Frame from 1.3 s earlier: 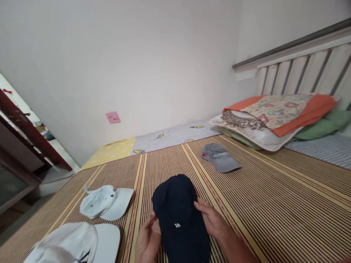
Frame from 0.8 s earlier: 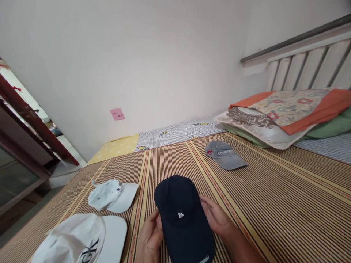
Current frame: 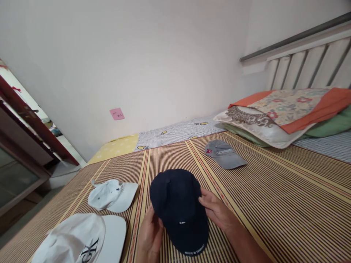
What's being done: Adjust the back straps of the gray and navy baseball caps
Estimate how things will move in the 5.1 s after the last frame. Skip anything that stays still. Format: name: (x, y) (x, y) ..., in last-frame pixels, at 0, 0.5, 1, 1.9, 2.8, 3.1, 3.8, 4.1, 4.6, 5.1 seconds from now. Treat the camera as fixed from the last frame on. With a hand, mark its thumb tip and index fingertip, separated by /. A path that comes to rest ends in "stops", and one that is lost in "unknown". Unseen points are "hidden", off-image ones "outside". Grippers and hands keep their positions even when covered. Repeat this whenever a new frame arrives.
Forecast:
navy baseball cap: (179, 209) (182, 217) (187, 210) stops
left hand: (158, 201)/(160, 201) (165, 205)/(164, 202) (160, 211)/(167, 208) (155, 202)/(157, 207) (171, 212)/(172, 198) (171, 213)/(172, 213) (177, 213)/(176, 201) (176, 209)/(175, 199) stops
right hand: (198, 197)/(190, 189) (196, 197)/(194, 198) (205, 190)/(199, 184) (206, 187)/(206, 191) (194, 218)/(187, 205) (194, 213)/(190, 212) (183, 207)/(181, 211) (183, 209)/(181, 212) (180, 206)/(180, 210) (183, 206)/(182, 211)

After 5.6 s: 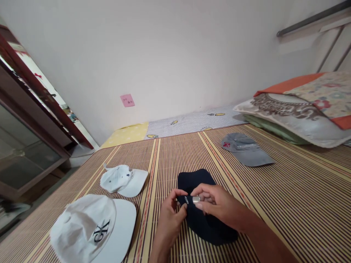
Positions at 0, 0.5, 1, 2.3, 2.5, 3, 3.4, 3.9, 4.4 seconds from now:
navy baseball cap: (203, 207) (201, 200) (201, 202) (202, 203) stops
left hand: (189, 203)/(186, 195) (181, 199)/(176, 203) (179, 198)/(180, 188) (182, 206)/(174, 206) (181, 205)/(174, 204) (183, 207)/(177, 202) (183, 209)/(177, 202) (183, 208)/(178, 200) (185, 208)/(180, 191)
right hand: (197, 204)/(192, 201) (192, 216)/(191, 210) (189, 211)/(187, 205) (201, 213)/(194, 211) (200, 212)/(194, 209) (193, 209)/(193, 206) (196, 211)/(192, 206) (196, 211)/(192, 206) (195, 214)/(190, 209)

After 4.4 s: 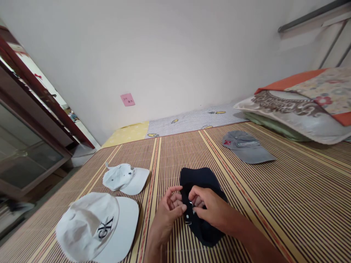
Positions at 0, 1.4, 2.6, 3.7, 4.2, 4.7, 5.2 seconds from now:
left hand: (187, 205)/(181, 188) (184, 197)/(185, 199) (181, 193)/(188, 199) (193, 210)/(193, 196) (185, 199)/(185, 208) (189, 208)/(189, 211) (190, 211)/(188, 211)
right hand: (196, 210)/(192, 205) (195, 206)/(191, 208) (200, 207)/(207, 214) (198, 200)/(193, 200) (212, 228)/(207, 223) (212, 203)/(205, 200) (211, 210)/(201, 201)

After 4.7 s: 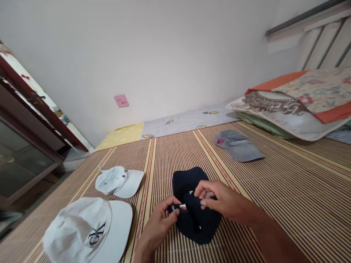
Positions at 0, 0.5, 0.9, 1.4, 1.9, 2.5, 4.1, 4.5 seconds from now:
left hand: (181, 209)/(182, 212) (182, 211)/(180, 212) (182, 208)/(182, 211) (180, 207)/(183, 211) (180, 205)/(182, 210) (182, 206)/(184, 212) (186, 206)/(186, 216) (176, 192)/(174, 193)
right hand: (204, 202)/(196, 200) (202, 209)/(192, 201) (205, 199)/(192, 179) (197, 201)/(186, 194) (194, 206)/(192, 210) (194, 208)/(196, 215) (201, 205)/(198, 211) unknown

